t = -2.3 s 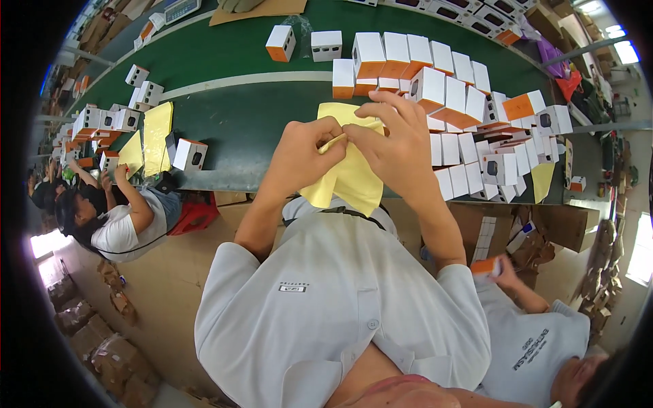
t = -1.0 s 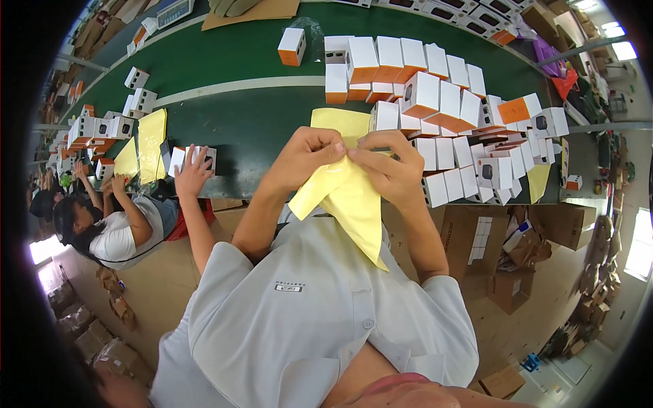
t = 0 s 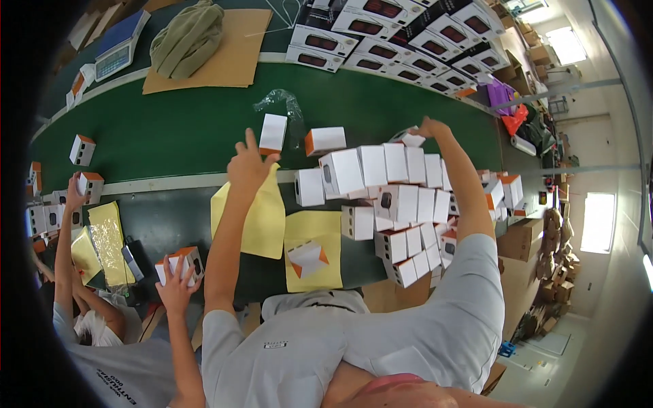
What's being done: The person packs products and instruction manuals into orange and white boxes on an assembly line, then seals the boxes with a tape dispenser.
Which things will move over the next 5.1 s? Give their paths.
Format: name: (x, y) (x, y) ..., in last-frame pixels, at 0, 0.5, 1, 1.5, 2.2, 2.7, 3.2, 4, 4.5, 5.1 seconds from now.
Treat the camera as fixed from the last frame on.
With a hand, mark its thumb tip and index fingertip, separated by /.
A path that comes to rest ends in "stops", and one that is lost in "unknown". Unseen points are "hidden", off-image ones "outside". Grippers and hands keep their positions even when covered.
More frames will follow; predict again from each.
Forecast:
yellow sticker backing sheet: (250, 212) (249, 188) (247, 229) (259, 254) (257, 249) (279, 224) (282, 138) (237, 232) (296, 251) (304, 255)
white and orange product box: (272, 134) (297, 124) (256, 162) (255, 199) (287, 188) stops
white and orange product box: (410, 137) (377, 129) (327, 117) (330, 120) (337, 117) (324, 84) (324, 81) (223, 175) (264, 190) (269, 195)
white and orange product box: (325, 141) (325, 141) (336, 138) (339, 140) (345, 140) (345, 140) (345, 140) (361, 143) (315, 111) (333, 106)
left hand: (273, 154)/(246, 131) (292, 146)/(280, 116) (253, 186)/(241, 160) (258, 222)/(241, 199) (290, 198)/(276, 190) (257, 190)/(249, 182) (311, 98)/(303, 73) (215, 190)/(222, 187) (266, 200)/(259, 190) (275, 205)/(267, 196)
right hand: (406, 130)/(422, 120) (378, 136)/(383, 113) (351, 151)/(326, 115) (359, 151)/(328, 119) (360, 147)/(339, 108) (336, 114)/(326, 79) (339, 132)/(352, 114) (372, 147)/(352, 136) (321, 105)/(313, 86) (336, 114)/(332, 77)

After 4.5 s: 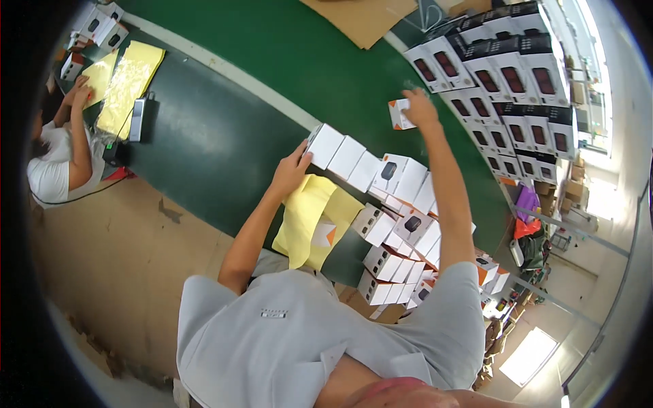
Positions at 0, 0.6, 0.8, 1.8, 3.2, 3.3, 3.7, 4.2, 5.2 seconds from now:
yellow sticker backing sheet: (304, 216) (308, 225) (305, 212) (294, 211) (324, 288) (319, 284) (288, 275) (214, 204) (239, 214)
white and orange product box: (402, 113) (412, 120) (380, 88) (302, 134) stops
left hand: (311, 155)/(307, 141) (315, 164)/(311, 151) (317, 151)/(313, 138) (286, 149)/(291, 149) (353, 283)/(349, 273) (344, 277)/(339, 270) (312, 262)/(300, 261) (285, 219)/(296, 193) (303, 236)/(310, 211)
right hand: (405, 112)/(409, 92) (407, 127)/(424, 96) (387, 108)/(385, 65) (308, 185)/(303, 171) (372, 286)/(374, 285) (363, 284)/(367, 284) (327, 270)/(331, 271) (325, 237)/(326, 238) (318, 224)/(343, 222)

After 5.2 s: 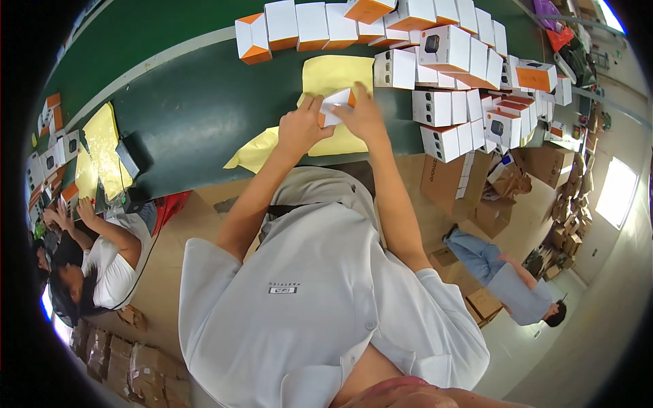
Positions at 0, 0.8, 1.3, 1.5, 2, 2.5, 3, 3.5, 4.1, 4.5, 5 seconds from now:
yellow sticker backing sheet: (255, 152) (270, 179) (276, 169) (306, 146) (333, 155) (325, 158) (340, 135) (338, 151) (326, 169) (330, 173) (324, 173)
white and orange product box: (337, 107) (272, 112) (224, 138) stops
left hand: (330, 128)/(319, 100) (266, 146)/(253, 152) (261, 163)/(252, 150) (291, 147)/(284, 135) (321, 130)/(320, 128) (312, 112)/(307, 121) (335, 139)/(333, 117) (339, 131)/(329, 119) (339, 126)/(333, 123) (337, 127)/(333, 121) (337, 133)/(336, 126)
right hand: (336, 106)/(359, 89) (275, 119)/(280, 82) (277, 129)/(264, 127) (326, 124)/(319, 117) (360, 130)/(361, 113) (370, 131)/(368, 122) (367, 126)/(366, 122) (355, 130)/(360, 121) (360, 129)/(358, 121) (360, 130)/(355, 127) (359, 128)/(352, 127)

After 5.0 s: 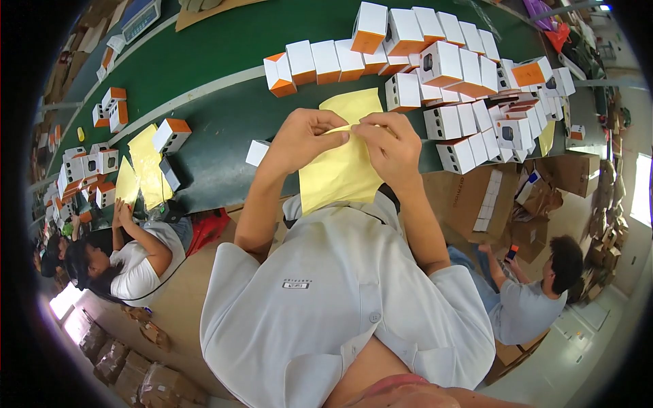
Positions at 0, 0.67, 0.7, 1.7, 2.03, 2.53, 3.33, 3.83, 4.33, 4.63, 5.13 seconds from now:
yellow sticker backing sheet: (338, 171) (326, 172) (326, 172) (318, 164) (301, 155) (307, 161) (313, 160) (313, 162) (319, 161) (318, 157) (331, 165)
white and orange product box: (280, 74) (280, 74) (280, 74) (280, 74) (279, 74) (289, 89) (290, 94) (291, 91) (305, 92) (320, 103) (321, 116)
left hand: (347, 137)/(347, 134) (339, 132)/(339, 137) (339, 132)/(340, 137) (321, 121)/(328, 132) (290, 93)/(268, 86) (303, 103)/(276, 98) (307, 106)/(277, 98) (305, 103)/(277, 99) (283, 114)/(274, 109) (279, 128)/(276, 112) (321, 141)/(318, 115)
right hand: (365, 132)/(356, 128) (359, 130)/(348, 124) (358, 129)/(348, 125) (343, 121)/(341, 117) (355, 82)/(352, 84) (298, 77)/(301, 77) (289, 95)/(293, 86) (288, 96)/(295, 71) (325, 92)/(321, 89) (335, 117)/(335, 99) (333, 137)/(334, 122)

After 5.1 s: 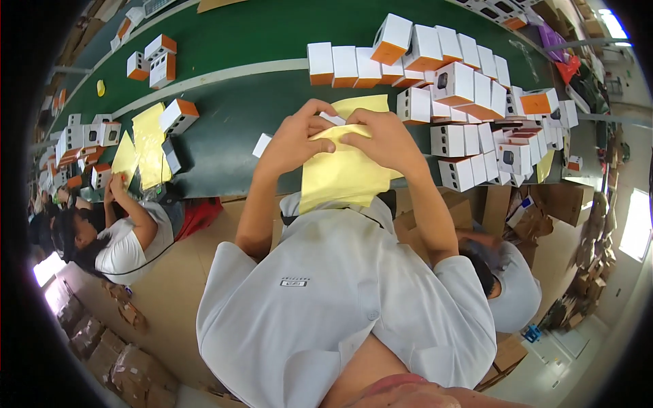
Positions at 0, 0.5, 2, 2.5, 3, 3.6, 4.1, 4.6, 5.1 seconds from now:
yellow sticker backing sheet: (342, 168) (338, 167) (347, 169) (347, 165) (349, 165) (347, 168) (291, 165) (293, 152) (293, 152)
white and orange product box: (333, 119) (333, 119) (333, 119) (333, 119) (333, 119) (333, 119) (333, 119) (340, 130) (337, 132)
left hand: (336, 144)/(335, 118) (340, 137)/(339, 137) (353, 137)/(350, 134) (353, 137)/(352, 132) (356, 136)/(353, 132) (344, 127)/(355, 135) (267, 121)/(270, 121) (327, 146)/(337, 112) (329, 140)/(336, 117)
right hand: (348, 141)/(350, 127) (360, 140)/(361, 132) (369, 138)/(369, 132) (370, 136)/(371, 131) (373, 133)/(376, 124) (365, 137)/(364, 132) (381, 112)/(382, 110) (351, 113)/(352, 112) (342, 122)/(346, 119)

